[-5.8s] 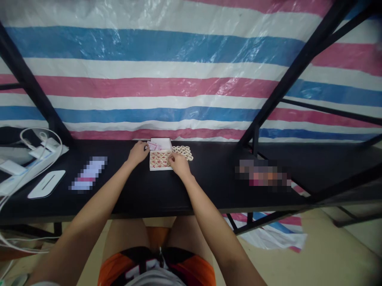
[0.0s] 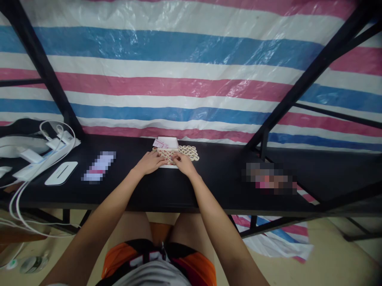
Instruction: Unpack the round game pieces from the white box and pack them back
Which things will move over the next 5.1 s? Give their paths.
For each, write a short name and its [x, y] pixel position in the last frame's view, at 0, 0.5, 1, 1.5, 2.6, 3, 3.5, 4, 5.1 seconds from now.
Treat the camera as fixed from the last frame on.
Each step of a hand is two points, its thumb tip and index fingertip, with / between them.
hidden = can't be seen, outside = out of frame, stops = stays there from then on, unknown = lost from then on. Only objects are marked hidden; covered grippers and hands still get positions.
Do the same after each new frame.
round wooden game piece: hidden [162, 159] [155, 152] stops
round wooden game piece: hidden hidden hidden hidden hidden hidden hidden [173, 157] [145, 151]
left hand: [166, 163]/[164, 163] [167, 163]/[165, 162] [156, 152]/[156, 151] [154, 153]/[152, 151] [152, 156]/[153, 157] [153, 155]/[154, 156] [192, 182]/[196, 176] [176, 164]/[179, 162] [145, 150]/[144, 150]

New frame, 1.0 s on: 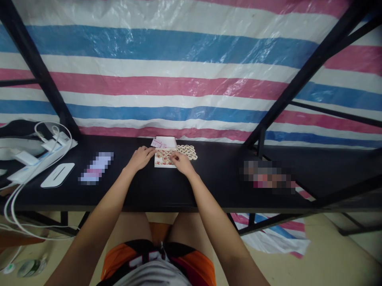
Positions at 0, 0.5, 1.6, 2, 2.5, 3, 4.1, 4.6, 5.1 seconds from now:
round wooden game piece: hidden hidden hidden hidden hidden [172, 157] [144, 151] [146, 149] [147, 148]
left hand: [155, 152]/[155, 151] [152, 153]/[151, 151] [151, 156]/[152, 157] [152, 155]/[153, 156] [191, 181]/[194, 176] [175, 164]/[178, 162] [144, 150]/[143, 150] [146, 152]/[146, 150] [148, 154]/[148, 148]

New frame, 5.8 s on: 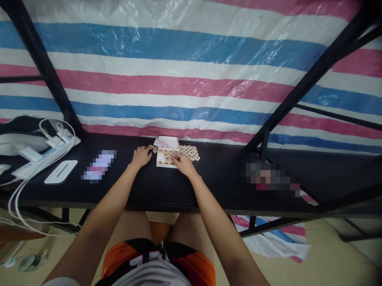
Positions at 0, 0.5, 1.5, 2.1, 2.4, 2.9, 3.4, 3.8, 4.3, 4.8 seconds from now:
round wooden game piece: hidden [160, 157] [153, 151] [148, 151] stops
left hand: [152, 153]/[151, 146] [162, 157]/[163, 157] [157, 153]/[156, 154] [151, 151]/[148, 153] [152, 152]/[150, 152] [151, 154]/[151, 150] [157, 153]/[158, 149] [168, 164]/[166, 165] [168, 166]/[169, 165] [168, 166]/[169, 167]

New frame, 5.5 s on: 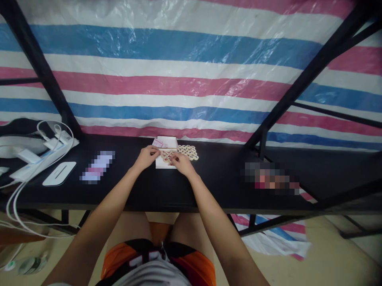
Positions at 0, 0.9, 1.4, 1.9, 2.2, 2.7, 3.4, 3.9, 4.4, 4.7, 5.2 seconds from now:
round wooden game piece: [158, 152] [144, 150] [147, 151] [146, 151] [145, 151] [144, 151] stops
left hand: [159, 152]/[161, 155] [142, 151]/[146, 150] [150, 155]/[154, 150] [152, 157]/[155, 151] [152, 157]/[155, 150] [152, 157]/[154, 150] [164, 159]/[166, 158] [170, 164]/[171, 163] [172, 166]/[174, 164] stops

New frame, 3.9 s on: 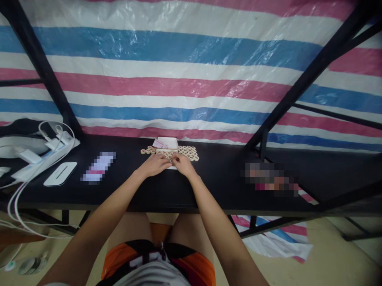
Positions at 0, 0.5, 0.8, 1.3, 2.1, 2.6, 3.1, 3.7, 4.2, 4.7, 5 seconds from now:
round wooden game piece: hidden hidden hidden [168, 161] [167, 161] [160, 154] [153, 156] [135, 151] [140, 147] [144, 148] [144, 148]
left hand: [171, 165]/[171, 163] [173, 167]/[174, 164] [172, 166]/[172, 165] [173, 166]/[174, 165] [172, 167]/[173, 164] [162, 155]/[163, 155] [153, 159]/[155, 160] [135, 152]/[137, 153] [141, 144]/[141, 142] [145, 145]/[147, 145] [143, 147]/[143, 144]

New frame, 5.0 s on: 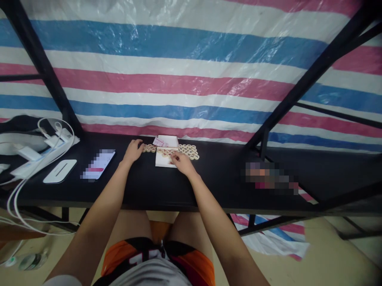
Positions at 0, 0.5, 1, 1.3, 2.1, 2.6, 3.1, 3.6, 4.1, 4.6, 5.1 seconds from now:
round wooden game piece: hidden hidden hidden hidden [169, 160] [167, 157] [153, 152] [152, 151] [152, 152] hidden hidden
left hand: [143, 145]/[143, 142] [145, 149]/[146, 151] unknown

